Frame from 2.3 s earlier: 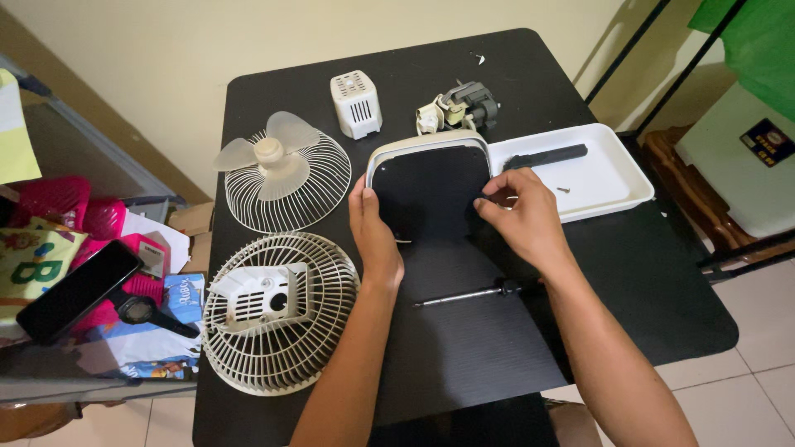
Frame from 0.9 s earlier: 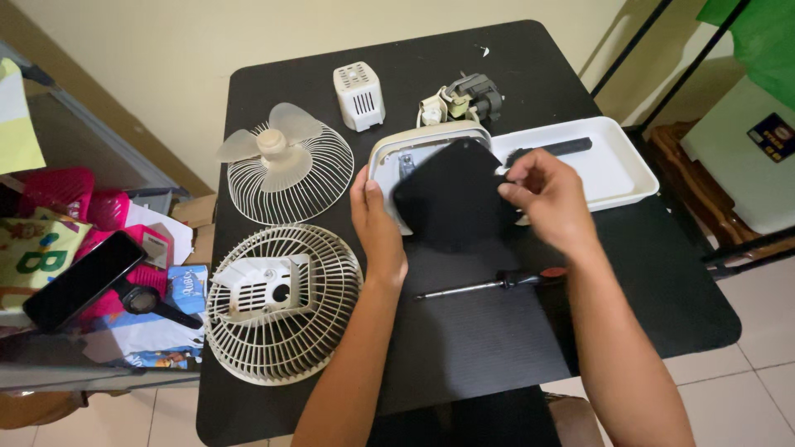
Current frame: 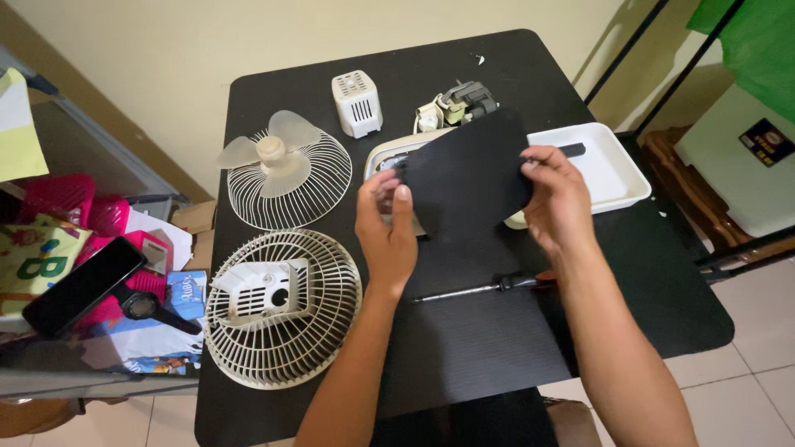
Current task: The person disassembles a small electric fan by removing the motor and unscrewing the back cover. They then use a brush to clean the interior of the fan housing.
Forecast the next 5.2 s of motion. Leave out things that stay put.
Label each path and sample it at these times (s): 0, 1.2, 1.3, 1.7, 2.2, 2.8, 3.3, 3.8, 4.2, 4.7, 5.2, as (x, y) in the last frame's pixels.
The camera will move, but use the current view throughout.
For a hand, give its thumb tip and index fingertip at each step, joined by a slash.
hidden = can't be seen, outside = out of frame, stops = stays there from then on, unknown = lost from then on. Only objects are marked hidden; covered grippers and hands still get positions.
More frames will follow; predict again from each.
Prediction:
black base cover plate: (467, 174) (442, 190) (441, 193) (560, 194) (675, 265) (690, 284) (642, 280) stops
white fan base housing: (388, 159) (388, 159) (388, 159) (388, 159) (388, 159) (388, 159) (388, 159) (388, 159) (425, 179) stops
red and black screwdriver: (492, 287) (492, 287) (492, 287) (492, 287) (492, 287) (492, 287) (492, 287) (492, 287) (492, 287) (491, 274) (585, 153)
left hand: (402, 189)/(391, 174) (396, 190)/(379, 169) (389, 189)/(374, 170) (421, 194)/(417, 183) (564, 305)/(566, 267) (549, 303)/(557, 274) (538, 285)/(542, 265) (395, 207)/(348, 187) (387, 208)/(370, 189) (387, 206)/(368, 189) (393, 204)/(371, 188)
right hand: (528, 167)/(527, 155) (496, 185)/(499, 173) (490, 190)/(492, 179) (602, 165)/(598, 149) (693, 245)/(686, 236) (689, 265)/(700, 269) (690, 271)/(705, 279) (506, 175)/(517, 156) (489, 270)/(483, 246) (518, 286)/(496, 265) (608, 164)/(591, 143)

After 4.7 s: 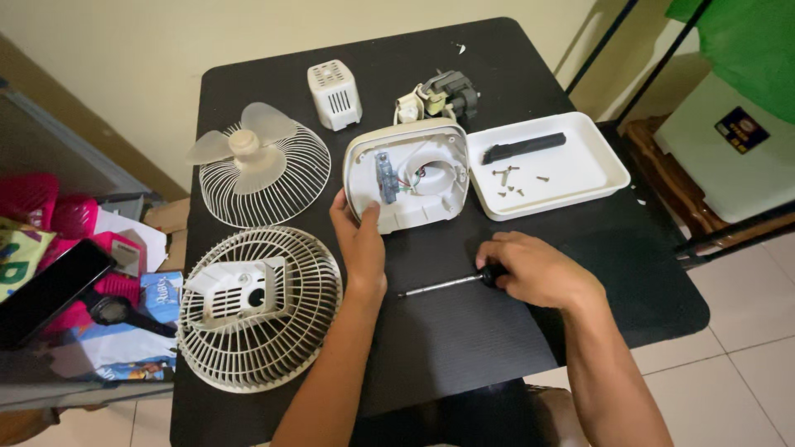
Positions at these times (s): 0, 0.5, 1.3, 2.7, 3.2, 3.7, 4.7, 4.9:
red and black screwdriver: (477, 277) (574, 151) (544, 142) (546, 161) stops
black cleaning brush: (524, 147) (524, 147) (524, 147) (519, 140) (546, 116) (515, 170) (521, 153) (513, 163)
right hand: (506, 286)/(484, 264) (596, 160)/(580, 139) (563, 153)/(545, 140) (543, 153)/(540, 138) (561, 136)/(543, 136) (508, 215)/(526, 173) (518, 187)/(522, 165) (518, 192)/(519, 161)

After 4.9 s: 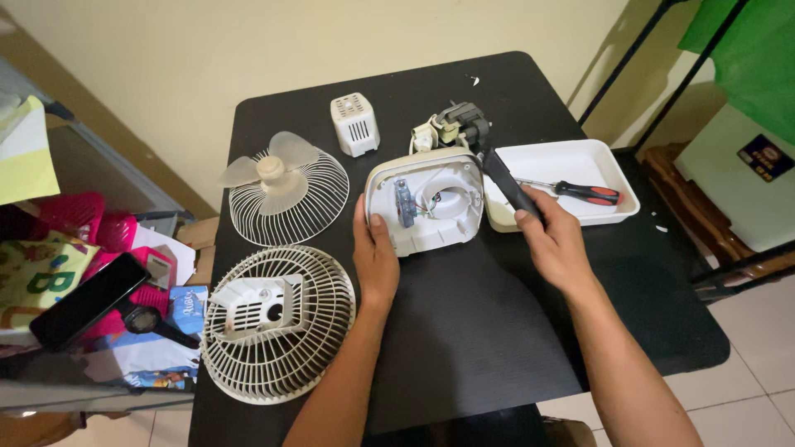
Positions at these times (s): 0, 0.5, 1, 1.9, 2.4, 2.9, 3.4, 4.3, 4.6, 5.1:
black cleaning brush: (511, 186) (505, 186) (467, 196) (439, 206) (482, 184) (469, 177) (465, 188) (452, 205) (510, 195) (538, 185)
right hand: (520, 214)/(521, 184) (524, 216)/(526, 192) (477, 223)/(481, 196) (458, 228)/(465, 204) (494, 189)/(502, 177) (482, 181)/(490, 169) (478, 208)/(489, 187) (466, 232)/(472, 204) (517, 213)/(527, 194) (545, 207)/(557, 188)

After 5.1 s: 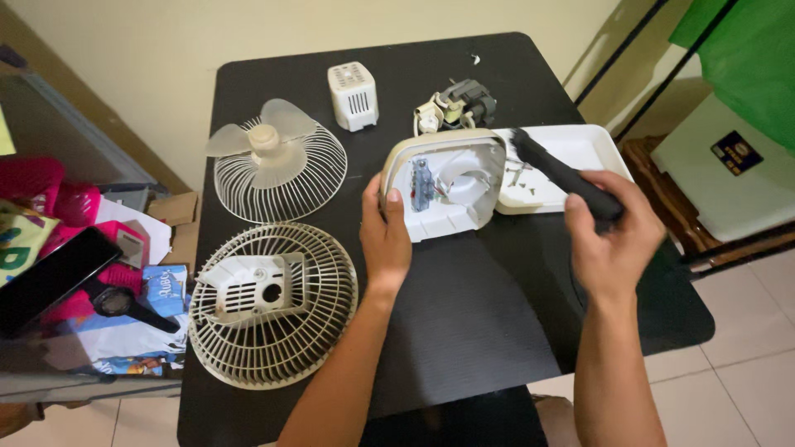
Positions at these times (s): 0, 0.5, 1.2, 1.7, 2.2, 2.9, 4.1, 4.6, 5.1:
black cleaning brush: (565, 175) (563, 180) (557, 203) (554, 207) (500, 173) (496, 168) (488, 176) (445, 208) (448, 209)
left hand: (393, 193)/(384, 175) (394, 193)/(386, 177) (392, 192)/(385, 176) (397, 193)/(389, 178) (400, 194)/(391, 177) (399, 193)/(388, 177) (401, 196)/(394, 181) stops
right hand: (570, 199)/(584, 180) (579, 200)/(585, 174) (565, 216)/(573, 194) (557, 224)/(566, 201) (494, 193)/(504, 166) (489, 184)/(501, 158) (502, 190)/(502, 175) (454, 222)/(460, 195) (451, 227)/(455, 202)

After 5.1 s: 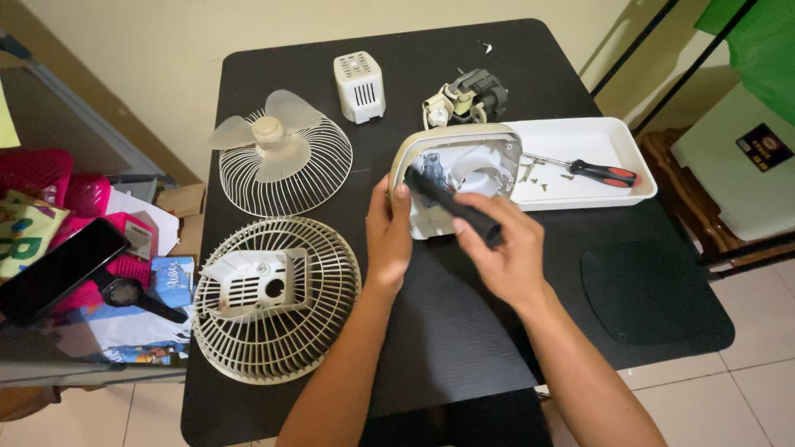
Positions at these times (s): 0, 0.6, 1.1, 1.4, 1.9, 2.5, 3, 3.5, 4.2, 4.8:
black cleaning brush: (452, 204) (441, 215) (438, 217) (456, 209) (490, 183) (518, 180) (495, 176) (462, 184) (459, 204) (451, 201)
right hand: (455, 222)/(459, 196) (439, 237)/(445, 212) (431, 241)/(437, 214) (469, 224)/(473, 201) (496, 193)/(503, 177) (506, 188)/(523, 168) (491, 195)/(506, 169) (466, 208)/(477, 181) (465, 225)/(474, 203) (449, 230)/(454, 205)

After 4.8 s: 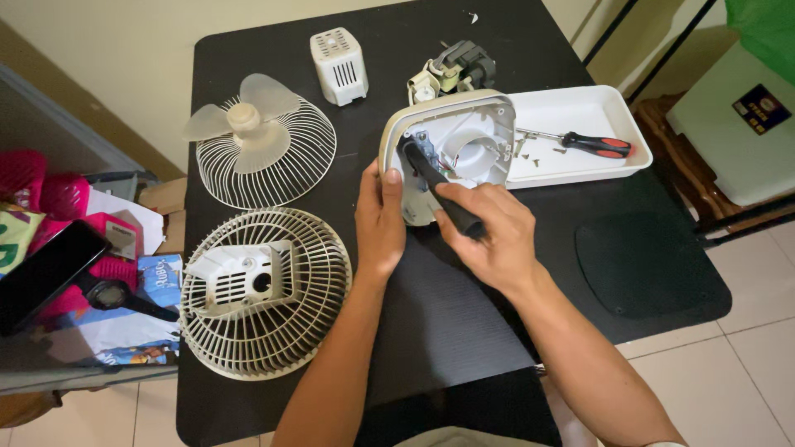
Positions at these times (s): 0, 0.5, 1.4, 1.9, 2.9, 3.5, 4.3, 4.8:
black cleaning brush: (440, 186) (418, 195) (437, 213) (444, 208) (439, 208) (451, 181) (443, 208) (445, 203)
right hand: (439, 217)/(442, 190) (414, 229)/(420, 202) (431, 224)/(441, 206) (448, 206)/(450, 196) (445, 206)/(448, 194) (455, 199)/(462, 176) (453, 207)/(453, 197) (451, 207)/(455, 196)

